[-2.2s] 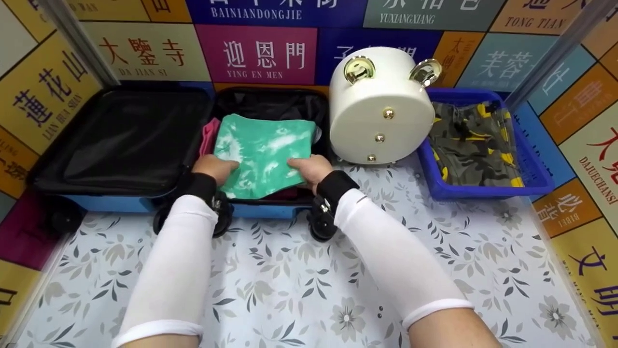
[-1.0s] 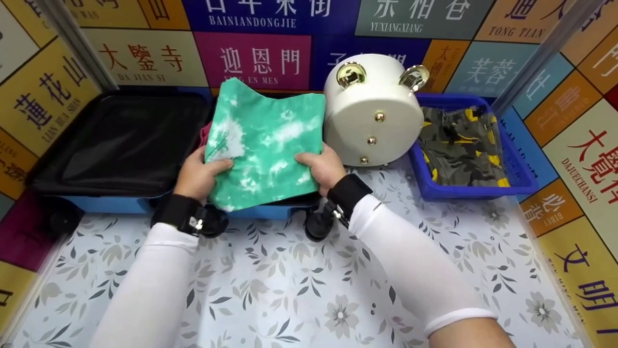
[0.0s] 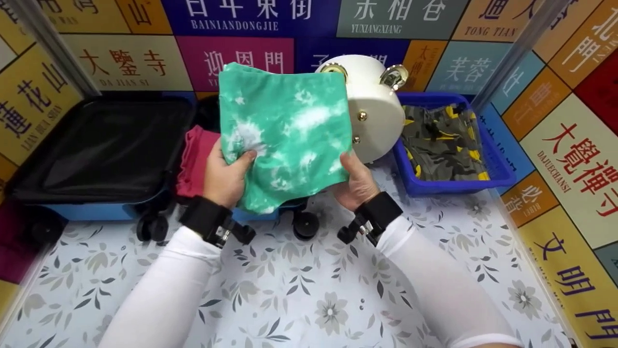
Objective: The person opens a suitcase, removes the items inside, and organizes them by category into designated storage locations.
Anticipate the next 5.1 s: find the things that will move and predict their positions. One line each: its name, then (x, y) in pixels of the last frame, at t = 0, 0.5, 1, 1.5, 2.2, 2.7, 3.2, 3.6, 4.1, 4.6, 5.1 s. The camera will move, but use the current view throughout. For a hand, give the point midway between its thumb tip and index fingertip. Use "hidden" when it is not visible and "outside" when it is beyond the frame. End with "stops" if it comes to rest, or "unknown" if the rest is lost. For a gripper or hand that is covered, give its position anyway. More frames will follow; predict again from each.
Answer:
green tie-dye garment: (284, 133) (314, 125) (361, 115) (463, 103) (465, 124) (457, 131) (455, 140) (455, 138) (452, 138) stops
left hand: (254, 137) (283, 125) (324, 128) (292, 137) (237, 159) (240, 161) (241, 163) (241, 164) (242, 165) (242, 165) (223, 158)
right hand: (342, 140) (346, 146) (387, 135) (477, 123) (480, 126) (476, 139) (485, 141) (451, 150) (424, 167) (423, 167) (418, 156)

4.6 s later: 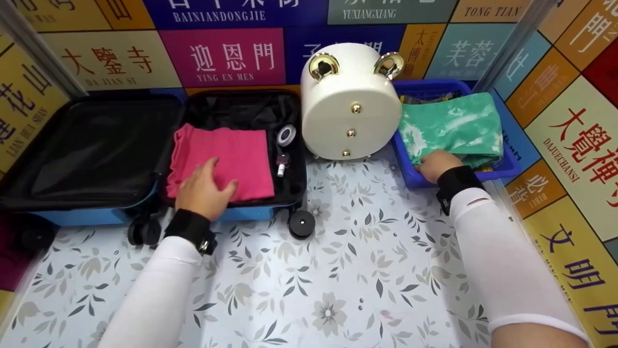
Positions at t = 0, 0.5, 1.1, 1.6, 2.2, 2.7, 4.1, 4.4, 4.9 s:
left hand: (233, 164) (213, 157) (197, 164) (199, 164) (196, 166) (192, 169) (192, 171) (195, 173) (197, 174)
right hand: (422, 159) (416, 148) (289, 156) (264, 170) (265, 174) (260, 175) (248, 177) (250, 182) (243, 178)

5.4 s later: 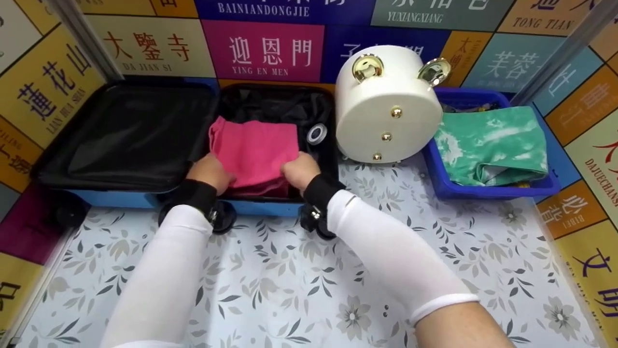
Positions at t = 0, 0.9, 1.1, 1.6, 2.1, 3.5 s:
pink folded garment: (254, 154) (254, 156) (254, 157) (256, 155) (268, 131) hidden
left hand: (234, 166) (238, 158) (239, 159) (235, 146) (258, 122) unknown
right hand: (291, 165) (295, 184) (295, 184) (293, 184) (293, 162) unknown

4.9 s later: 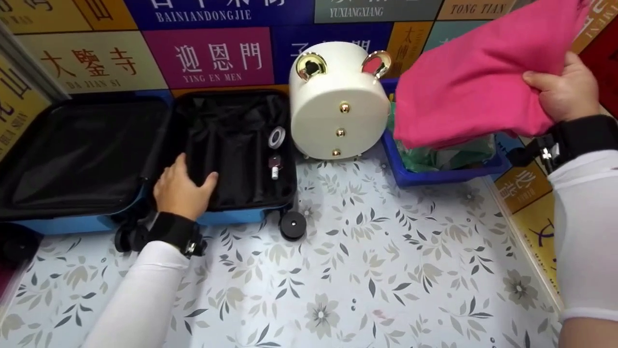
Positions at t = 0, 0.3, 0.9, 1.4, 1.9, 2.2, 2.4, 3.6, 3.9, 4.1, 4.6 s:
pink folded garment: (488, 79) (455, 116) (442, 124) (442, 123) (441, 124) (444, 128) stops
right hand: (532, 63) (486, 94) (487, 107) (440, 138) (438, 143) (417, 128) (389, 119) (349, 103) stops

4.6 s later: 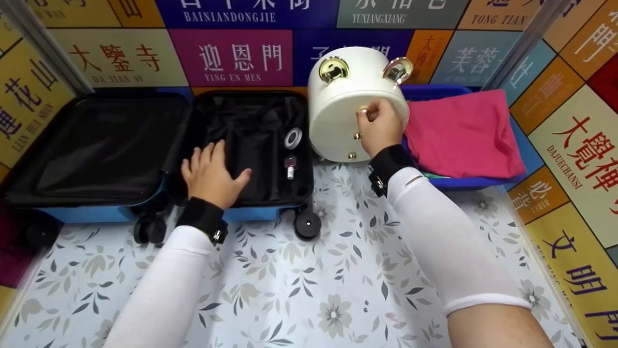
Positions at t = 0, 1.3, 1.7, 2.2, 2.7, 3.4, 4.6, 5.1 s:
dark red nail polish bottle: (291, 166) (291, 166) (291, 166) (291, 166) (291, 166) hidden (288, 156) (315, 142)
cream drawer with gold knob: (362, 108) (368, 131) stops
right hand: (370, 109) (377, 138) (380, 143) (349, 163) (363, 166) (394, 170) (382, 161) (326, 131)

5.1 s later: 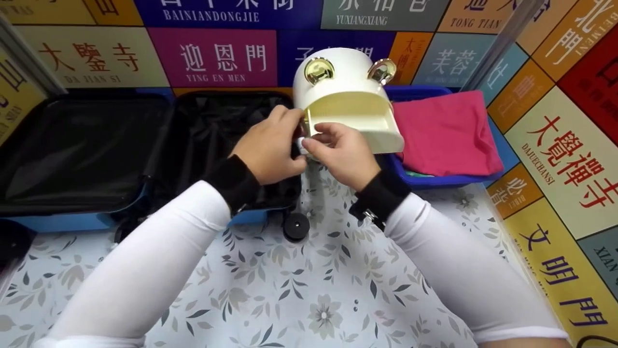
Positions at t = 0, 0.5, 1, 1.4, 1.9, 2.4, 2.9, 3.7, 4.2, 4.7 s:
dark red nail polish bottle: (301, 143) (307, 135) (330, 103) (358, 101) (360, 114) (355, 121) (352, 123) (344, 112) (344, 112) hidden
cream drawer with gold knob: (359, 130) (359, 130) (359, 130) (359, 130) (359, 130) (359, 130) (359, 130) (351, 135) (347, 118) (348, 109)
left hand: (309, 134) (316, 134) (307, 127) (288, 130) (280, 136) (279, 139) unknown
right hand: (313, 132) (308, 136) (334, 106) (365, 102) (371, 113) (368, 121) (368, 112) (347, 144) (344, 131) (341, 127)

